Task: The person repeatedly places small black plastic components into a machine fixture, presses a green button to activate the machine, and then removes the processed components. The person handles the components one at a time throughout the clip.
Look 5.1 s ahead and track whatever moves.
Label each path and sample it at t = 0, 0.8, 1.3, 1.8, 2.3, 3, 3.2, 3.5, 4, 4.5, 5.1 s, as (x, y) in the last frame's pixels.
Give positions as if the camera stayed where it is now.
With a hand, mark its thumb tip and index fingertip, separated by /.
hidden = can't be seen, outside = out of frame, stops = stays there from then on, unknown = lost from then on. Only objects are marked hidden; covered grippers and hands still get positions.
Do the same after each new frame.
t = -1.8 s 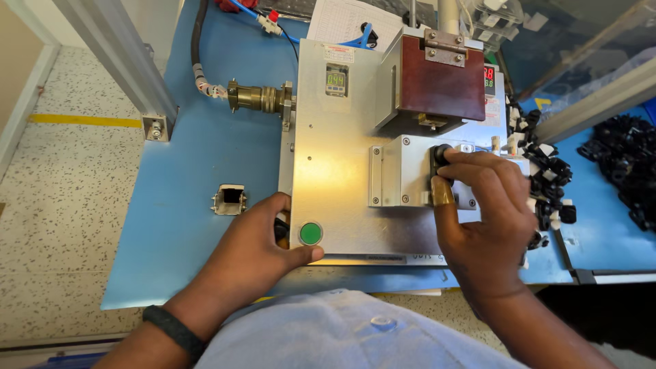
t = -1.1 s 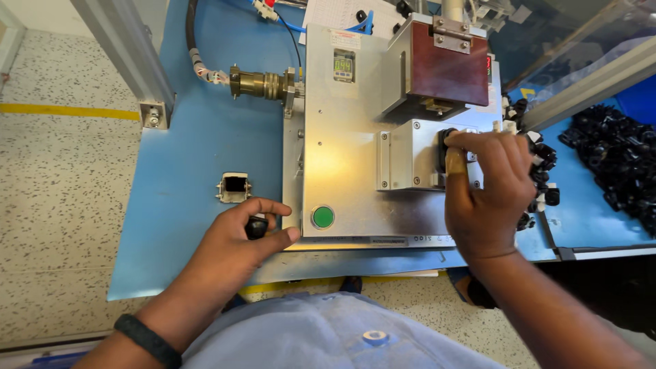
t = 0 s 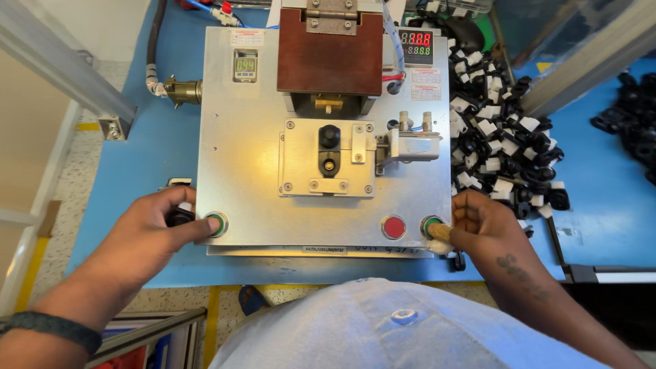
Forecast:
small black plastic component: (180, 216) (284, 147) (104, 169) (153, 215) (154, 222) (127, 227) (117, 228) (126, 219) (153, 216) (161, 210) (161, 217)
small black plastic component: (329, 150) (322, 139) (187, 172) (194, 214) (175, 219) (182, 220) (171, 216) (184, 210) (204, 212) (197, 207) (175, 212)
small black plastic component: hidden (494, 141) (356, 149) (345, 149) (323, 157) (324, 145) (324, 136) (324, 147) (322, 145) (323, 151) (323, 151)
left hand: (222, 220)/(211, 216) (330, 148)/(315, 119) (148, 153)/(150, 153) (202, 225)/(199, 210) (207, 231)/(197, 219) (168, 207)/(168, 205) (160, 205)/(161, 204) (172, 204)/(180, 206) (205, 219)/(203, 215) (212, 221)/(207, 212) (212, 224)/(203, 218)
right hand: (430, 228)/(431, 221) (513, 143)/(498, 121) (308, 146)/(310, 123) (313, 157)/(313, 123) (423, 234)/(424, 230) (286, 154)/(280, 130) (300, 152)/(293, 142) (308, 138)/(300, 135) (312, 138)/(303, 131) (420, 234)/(427, 226) (422, 227)/(424, 219)

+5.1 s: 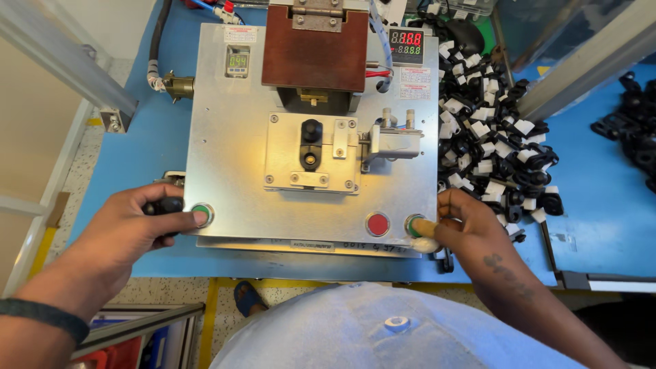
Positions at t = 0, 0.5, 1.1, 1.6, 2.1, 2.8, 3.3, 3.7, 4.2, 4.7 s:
small black plastic component: (152, 208) (155, 178) hidden hidden hidden hidden hidden hidden hidden hidden
small black plastic component: (171, 205) (183, 169) hidden hidden hidden hidden hidden hidden hidden hidden
small black plastic component: (311, 144) (311, 144) (287, 135) (147, 197) hidden hidden hidden hidden hidden hidden
small black plastic component: hidden (451, 183) (387, 104) (312, 147) (302, 146) (302, 146) (284, 152) (298, 145) (302, 148) (302, 148)
left hand: (202, 217)/(195, 211) (217, 173)/(209, 178) (299, 115)/(284, 94) (143, 187)/(140, 180) (192, 214)/(184, 212) (139, 215)/(137, 209) unknown
right hand: (414, 225)/(418, 218) (436, 189)/(442, 176) (381, 96)/(380, 80) (291, 196)/(280, 155) (391, 214)/(413, 187) (405, 194)/(418, 161) (261, 173)/(252, 163) (286, 146)/(284, 148) (331, 167)/(329, 158) (417, 229)/(426, 223)

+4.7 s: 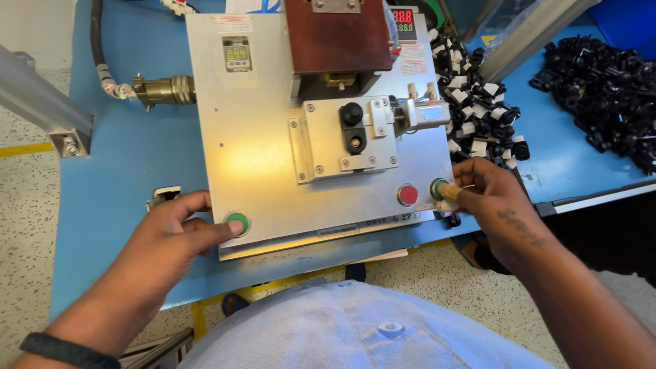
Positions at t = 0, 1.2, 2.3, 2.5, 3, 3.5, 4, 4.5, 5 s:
small black plastic component: (353, 127) (353, 127) (353, 127) (336, 136) (141, 222) (188, 235) (193, 236) (195, 235) (208, 236)
small black plastic component: hidden hidden (465, 128) (435, 88) (346, 134) (340, 139) (340, 139) (340, 138) (348, 136)
left hand: (243, 223)/(238, 214) (246, 227)/(236, 221) (357, 132)/(336, 110) (350, 122)/(333, 111) (129, 199)/(130, 199) (232, 227)/(222, 231) (235, 236)/(222, 231) (251, 242)/(229, 227) (254, 238)/(228, 216)
right hand: (441, 190)/(444, 184) (438, 191)/(437, 188) (476, 127)/(468, 115) (462, 95)/(446, 66) (342, 137)/(322, 112) (405, 169)/(414, 110) (432, 192)/(429, 187) (355, 139)/(356, 116) (341, 137)/(342, 132)

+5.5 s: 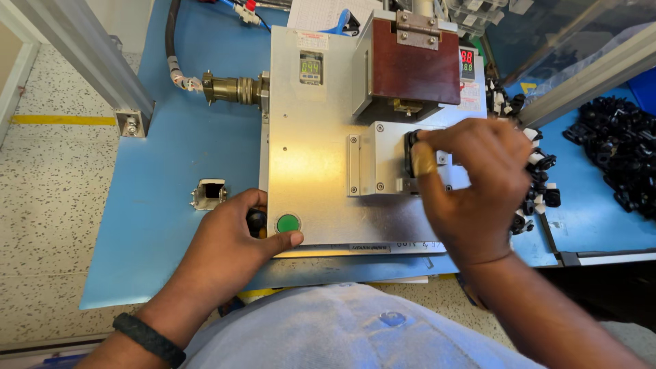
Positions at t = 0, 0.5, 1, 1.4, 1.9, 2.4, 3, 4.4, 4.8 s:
small black plastic component: (256, 220) (256, 221) (246, 222) (239, 221) (382, 150) (306, 112) (230, 232) (194, 265) (202, 235)
small black plastic component: (413, 152) (419, 157) (419, 157) (419, 157) (418, 157) (341, 116) (247, 229) (201, 236) (226, 224)
small black plastic component: hidden hidden hidden hidden (505, 151) (414, 161) (402, 160) stops
left hand: (303, 237)/(280, 211) (293, 223)/(285, 220) (288, 227)/(271, 225) (282, 220)/(261, 219) (419, 165)/(403, 138) (350, 110)/(327, 102) (282, 238)/(266, 233) (208, 218)/(215, 221) (245, 225)/(247, 221)
right hand: (415, 145)/(418, 144) (479, 208)/(495, 193) (473, 225)/(470, 225) (482, 204)/(474, 196) (515, 155)/(514, 137) (420, 153)/(419, 133) (419, 171)/(432, 134) (397, 170)/(404, 157) (414, 147)/(412, 148)

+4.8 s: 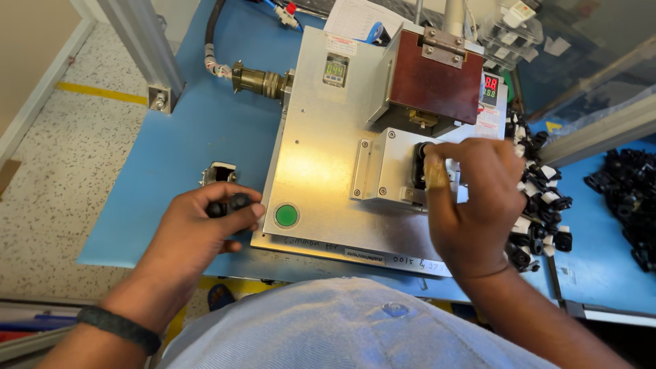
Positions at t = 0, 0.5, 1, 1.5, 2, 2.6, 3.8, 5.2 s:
small black plastic component: (215, 209) (240, 202) (246, 203) (239, 208) (313, 169) (340, 93) (237, 199) (225, 202)
small black plastic component: (240, 203) (256, 204) (258, 205) (252, 207) (326, 164) (358, 91) (251, 200) (247, 205)
small black plastic component: (421, 165) (420, 165) (426, 170) (426, 170) (426, 170) (377, 126) hidden hidden
small black plastic component: hidden hidden hidden hidden (459, 208) (418, 174) (392, 165) (416, 166)
left hand: (258, 206)/(259, 204) (294, 218)/(283, 211) (294, 216)/(284, 209) (286, 220)/(274, 210) (362, 175)/(347, 165) (384, 109)/(369, 97) (285, 217)/(269, 207) (275, 211)/(260, 214)
right hand: (436, 155)/(435, 156) (456, 170)/(464, 153) (478, 252)/(477, 247) (476, 246)/(472, 243) (480, 213)/(484, 201) (445, 165)/(441, 152) (473, 252)/(478, 225) (431, 155)/(425, 154)

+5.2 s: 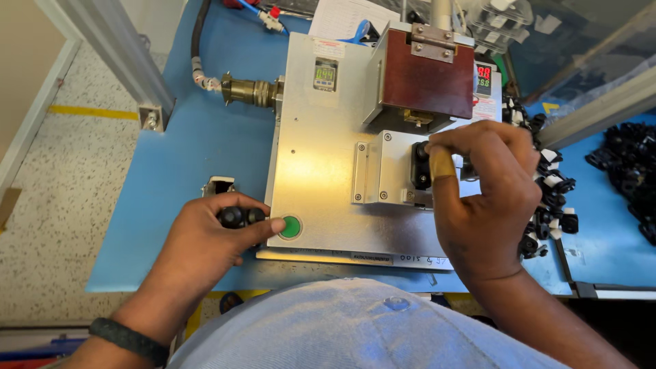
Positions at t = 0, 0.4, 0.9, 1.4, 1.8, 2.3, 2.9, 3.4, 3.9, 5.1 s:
small black plastic component: (232, 216) (246, 208) (247, 209) (242, 213) (260, 201) hidden hidden hidden hidden hidden
small black plastic component: (254, 216) (264, 211) (264, 213) (259, 217) (282, 194) hidden hidden hidden hidden hidden
small black plastic component: (421, 165) (425, 160) (424, 166) (424, 166) (424, 166) (418, 169) (246, 213) (254, 210) (260, 216) hidden
small black plastic component: hidden hidden hidden hidden (530, 196) (513, 154) (414, 168) (416, 169) (416, 169) (407, 178)
left hand: (283, 220)/(268, 224) (295, 223)/(269, 216) (296, 225)/(268, 223) (288, 230)/(261, 229) (312, 200)/(288, 198) (430, 162)/(421, 144) (253, 212)/(247, 202) (282, 227)/(263, 208) (286, 228)/(263, 211) (7, 260)/outside
right hand: (436, 153)/(431, 153) (441, 153)/(438, 150) (490, 241)/(501, 220) (477, 240)/(474, 233) (525, 203)/(527, 189) (539, 174)/(537, 142) (403, 159)/(411, 144) (485, 226)/(510, 199) (482, 244)/(487, 231) (427, 172)/(422, 174)

